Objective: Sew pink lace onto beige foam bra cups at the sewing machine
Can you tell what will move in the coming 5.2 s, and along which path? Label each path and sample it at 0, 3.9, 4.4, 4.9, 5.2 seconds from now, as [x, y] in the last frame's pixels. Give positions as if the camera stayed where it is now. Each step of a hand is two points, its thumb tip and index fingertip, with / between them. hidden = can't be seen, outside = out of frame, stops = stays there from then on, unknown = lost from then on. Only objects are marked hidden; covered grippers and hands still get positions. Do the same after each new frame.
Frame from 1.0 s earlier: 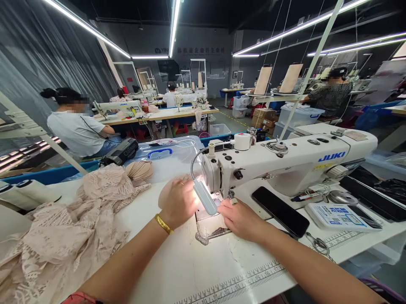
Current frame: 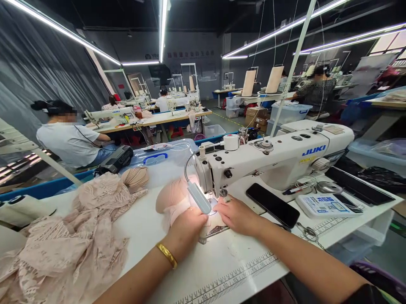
pink lace piece: hidden [230, 249] [190, 274] [192, 256] [169, 253]
pink lace piece: hidden [186, 271] outside outside [113, 260]
metal scissors: hidden [282, 234] [237, 243] [242, 243] [253, 237]
left hand: [203, 219]/[205, 230] outside [206, 267]/[206, 240] [153, 250]/[160, 238] [154, 255]/[172, 234]
right hand: [225, 213]/[220, 217] [238, 242]/[232, 242] [237, 246]/[236, 243] [234, 240]/[239, 244] [248, 231]/[244, 219]

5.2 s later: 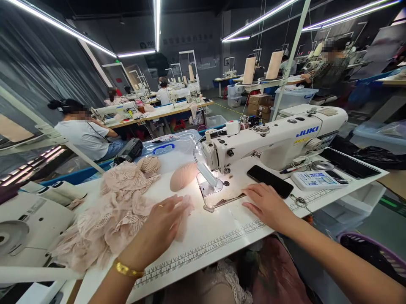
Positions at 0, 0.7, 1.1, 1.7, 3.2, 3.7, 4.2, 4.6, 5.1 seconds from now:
pink lace piece: [186, 213] [194, 222] [218, 232] [198, 222] [198, 211] [203, 220] [242, 258] [192, 193] [209, 196]
beige foam bra cup: hidden hidden hidden hidden hidden [196, 208] [214, 272] [190, 189] [204, 193]
metal scissors: [250, 200] [266, 193] stops
left hand: [174, 216]/[186, 201] [197, 221]/[195, 200] [208, 228]/[207, 233] [199, 212]/[197, 201] unknown
right hand: [247, 200]/[244, 191] [204, 218]/[208, 218] [217, 210]/[214, 199] [209, 207]/[213, 209] [211, 198]/[212, 194] [210, 200]/[211, 194] [218, 229]/[199, 220] [209, 201]/[203, 205] [219, 194]/[217, 201]

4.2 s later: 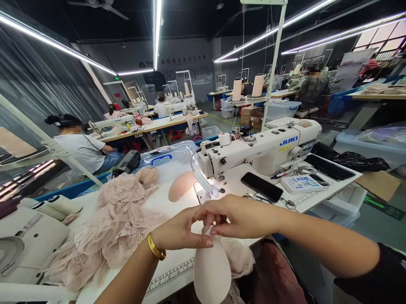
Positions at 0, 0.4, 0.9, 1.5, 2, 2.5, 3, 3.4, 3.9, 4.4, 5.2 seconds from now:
pink lace piece: [236, 255] [190, 200] [207, 204] [210, 205] [212, 204] [212, 204] [212, 205] [208, 206] [199, 228] [202, 236] [216, 237]
beige foam bra cup: [212, 270] [189, 196] [201, 201] [204, 200] [206, 201] [208, 199] [207, 200] [205, 202] [199, 227] [210, 240] [220, 241]
left hand: [216, 245]/[215, 229] [189, 215]/[190, 219] [202, 205]/[203, 213] [208, 203]/[210, 209] [210, 202]/[213, 203] [209, 195]/[210, 200] [206, 193]/[206, 199] [202, 197]/[207, 201] [182, 245]/[185, 243] [202, 234]/[205, 230] [209, 224]/[209, 213]
right hand: [214, 231]/[197, 223] [206, 207]/[201, 211] [216, 202]/[214, 209] [222, 200]/[220, 205] [221, 199]/[217, 203] [223, 196]/[220, 200] [223, 197]/[218, 201] [215, 201]/[213, 200] [209, 211]/[209, 197] [219, 252]/[211, 231] [230, 220]/[223, 207]

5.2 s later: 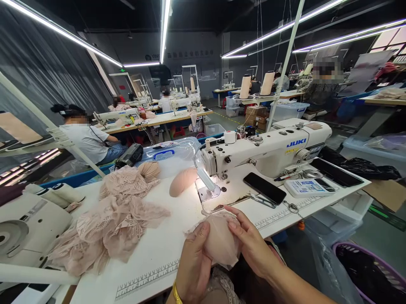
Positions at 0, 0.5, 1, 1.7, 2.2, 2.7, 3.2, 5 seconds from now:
pink lace piece: [216, 235] [219, 227] [227, 226] [229, 221] [231, 219] [229, 219] [229, 218] [217, 200]
beige foam bra cup: [219, 239] [220, 230] [220, 220] [220, 209] [221, 207] [220, 208] [219, 206] [212, 194]
left hand: [210, 222]/[210, 211] [211, 210]/[216, 207] [225, 243]/[215, 234] [209, 222]/[221, 221] [210, 217]/[221, 218] [210, 216]/[218, 219] [210, 216]/[218, 219] [206, 198]/[208, 200]
right hand: [232, 220]/[225, 206] [226, 227]/[230, 204] [224, 215]/[213, 203] [225, 194]/[221, 201] [226, 192]/[220, 196] [226, 196]/[221, 201] [225, 194]/[224, 200] [228, 186]/[222, 188]

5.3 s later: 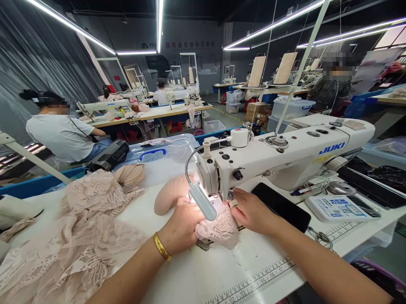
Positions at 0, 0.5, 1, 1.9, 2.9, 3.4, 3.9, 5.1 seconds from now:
pink lace piece: [218, 227] [211, 226] [210, 225] [208, 223] [217, 227] [214, 227] [213, 226] [208, 219]
left hand: [203, 225]/[207, 229] [202, 227]/[205, 222] [209, 237]/[208, 229] [212, 252]/[204, 229] [192, 235]/[200, 238] [200, 229]/[201, 238] unknown
right hand: [235, 205]/[233, 211] [219, 228]/[215, 222] [218, 225]/[221, 222] [216, 224]/[218, 222] [229, 220]/[228, 225] [220, 216]/[221, 219] [221, 214]/[220, 216] [226, 206]/[227, 209]

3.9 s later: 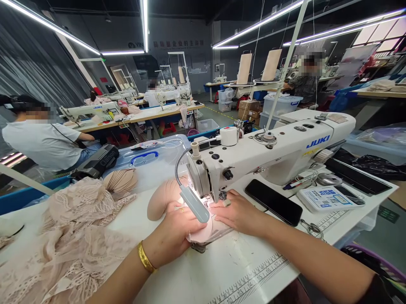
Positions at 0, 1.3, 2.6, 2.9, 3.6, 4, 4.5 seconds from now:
pink lace piece: [208, 228] [203, 222] [206, 222] [196, 218] [193, 213] [186, 208] [191, 208]
pink lace piece: [109, 249] [109, 249] [109, 249] [109, 249] [109, 249] [109, 249] [102, 276]
beige foam bra cup: [202, 225] [198, 217] [200, 220] [191, 212] [187, 207] [183, 201] [189, 204]
right hand: [216, 215]/[215, 217] [220, 206]/[221, 210] [221, 208]/[223, 213] [219, 222]/[219, 228] [218, 218]/[223, 225] [217, 219]/[219, 224] [217, 225]/[212, 224]

